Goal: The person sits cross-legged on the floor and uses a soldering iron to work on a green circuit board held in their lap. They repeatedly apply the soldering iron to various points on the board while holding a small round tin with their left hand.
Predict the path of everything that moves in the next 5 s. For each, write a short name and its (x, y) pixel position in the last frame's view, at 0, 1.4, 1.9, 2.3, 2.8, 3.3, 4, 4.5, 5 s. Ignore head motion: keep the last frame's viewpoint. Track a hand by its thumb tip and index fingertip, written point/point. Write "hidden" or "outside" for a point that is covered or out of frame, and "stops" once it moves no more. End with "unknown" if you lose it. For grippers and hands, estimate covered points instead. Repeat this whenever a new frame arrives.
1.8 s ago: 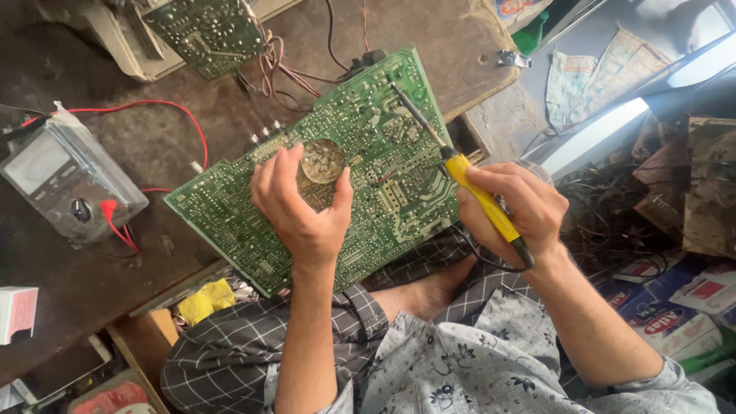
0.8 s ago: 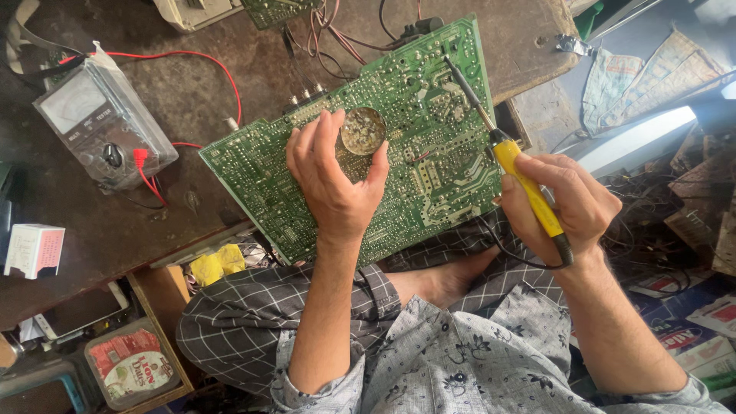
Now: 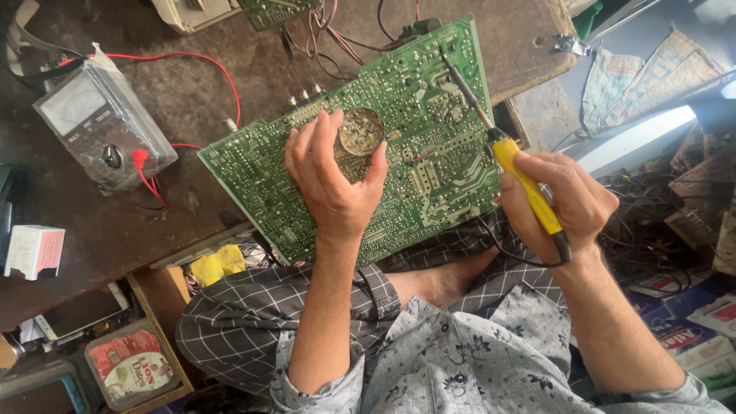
left hand: (382, 141)/(325, 116) (390, 143)/(333, 120) (388, 142)/(331, 119) (389, 144)/(332, 121) stops

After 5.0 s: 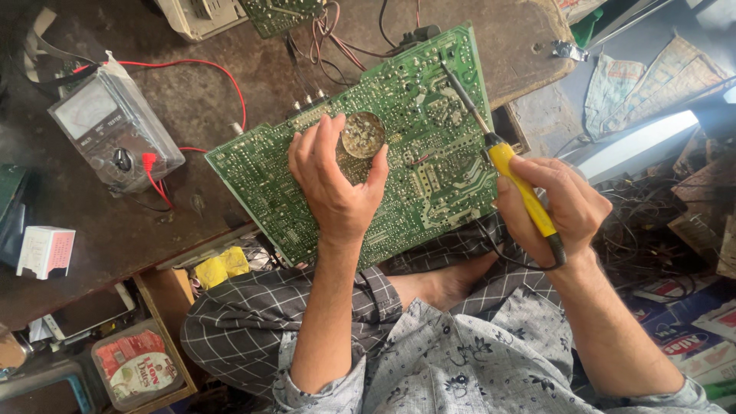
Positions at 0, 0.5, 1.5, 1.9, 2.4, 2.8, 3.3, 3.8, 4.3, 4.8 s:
yellow soldering iron: (503, 158) (506, 158) (503, 158) (500, 157) (500, 155) (497, 155) (529, 158) (443, 202) (525, 156) (515, 152)
right hand: (506, 173)/(519, 158) (508, 175)/(520, 160) (504, 173)/(515, 159) (503, 175)/(515, 160) (501, 173)/(513, 157) (503, 173)/(513, 156) (531, 181)/(544, 164) (458, 221)/(463, 203) (531, 171)/(543, 159) (521, 168)/(533, 156)

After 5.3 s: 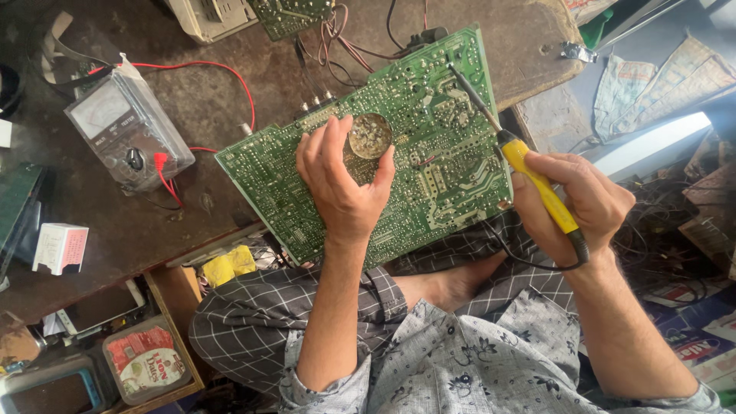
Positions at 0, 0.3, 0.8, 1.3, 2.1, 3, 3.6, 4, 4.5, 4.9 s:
yellow soldering iron: (515, 154) (516, 152) (520, 148) (513, 150) (517, 150) (585, 152) (554, 231) (618, 231) (622, 172) (528, 177)
small round tin: (369, 136) (371, 135) (372, 131) (370, 133) (371, 133) (376, 133) (426, 122) (433, 139) (384, 128) (377, 113)
left hand: (392, 145)/(334, 120) (392, 144)/(336, 118) (393, 142)/(337, 115) (391, 142)/(335, 117) (393, 143)/(337, 117) (397, 143)/(342, 117) (438, 132)/(396, 103) (445, 148)/(402, 123) (404, 137)/(351, 111) (397, 126)/(344, 98)
right hand: (521, 168)/(534, 155) (523, 168)/(534, 153) (526, 165)/(537, 150) (519, 169)/(531, 152) (522, 166)/(533, 152) (592, 171)/(605, 156) (566, 247)/(577, 229) (623, 247)/(638, 231) (618, 198)/(641, 180) (537, 195)/(550, 175)

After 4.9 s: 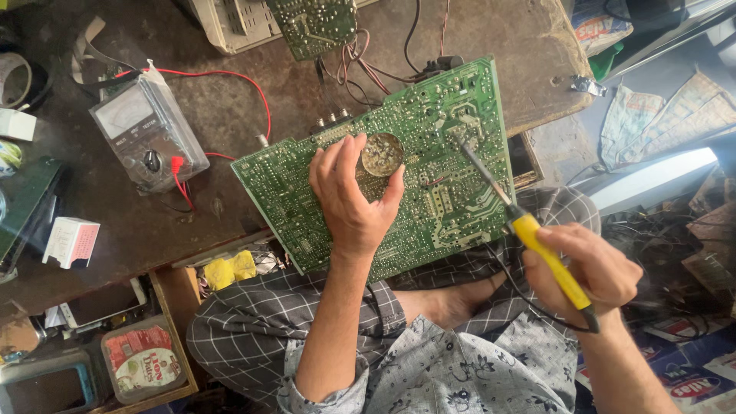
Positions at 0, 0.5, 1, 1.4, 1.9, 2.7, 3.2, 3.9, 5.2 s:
yellow soldering iron: (526, 227) (532, 244) (569, 294) (603, 259) (608, 284) (584, 262) (591, 258) (607, 230) (493, 253)
small round tin: (382, 154) (391, 161) (385, 208) (286, 276) (304, 300) (349, 297) (339, 277) (324, 234) (339, 190)
large green circuit board: (388, 174) (388, 174) (388, 174) (388, 174) (388, 174) (392, 199) (389, 192) (382, 173) (335, 173)
left hand: (401, 165)/(350, 141) (407, 168)/(359, 145) (405, 213)/(346, 192) (313, 275)/(231, 285) (330, 300)/(252, 312) (371, 301)/(302, 301) (359, 288)/(281, 287) (351, 239)/(277, 235) (366, 198)/(293, 173)
right hand: (534, 245)/(547, 226) (539, 260)/(550, 243) (573, 307)/(588, 293) (602, 283)/(620, 266) (610, 314)/(628, 299) (523, 290)/(556, 277) (529, 283)/(553, 277) (562, 270)/(573, 249) (505, 266)/(512, 254)

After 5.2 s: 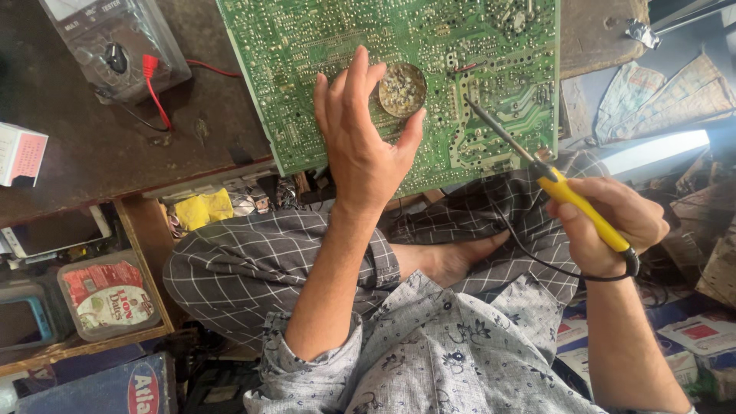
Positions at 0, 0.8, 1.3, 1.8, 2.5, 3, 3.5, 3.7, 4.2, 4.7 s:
yellow soldering iron: (552, 182) (545, 173) (546, 174) (547, 177) (545, 179) (550, 182) (544, 181) (539, 180) (537, 179) (548, 178)
right hand: (565, 195)/(572, 184) (572, 190)/(561, 176) (573, 190)/(563, 177) (575, 192)/(565, 178) (574, 197)/(565, 181) (576, 199)/(568, 181) (572, 198)/(562, 182) (567, 198)/(557, 182) (565, 196)/(556, 180) (577, 197)/(567, 181)

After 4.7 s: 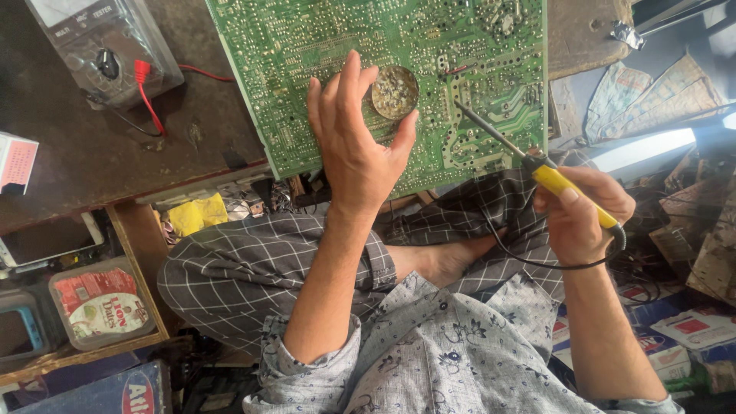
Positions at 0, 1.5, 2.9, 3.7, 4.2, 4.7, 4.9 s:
left hand: (416, 111)/(351, 59) (418, 113)/(353, 63) (416, 114)/(350, 64) (421, 113)/(359, 63) (423, 115)/(360, 72) (426, 116)/(366, 72) (427, 117)/(368, 73)

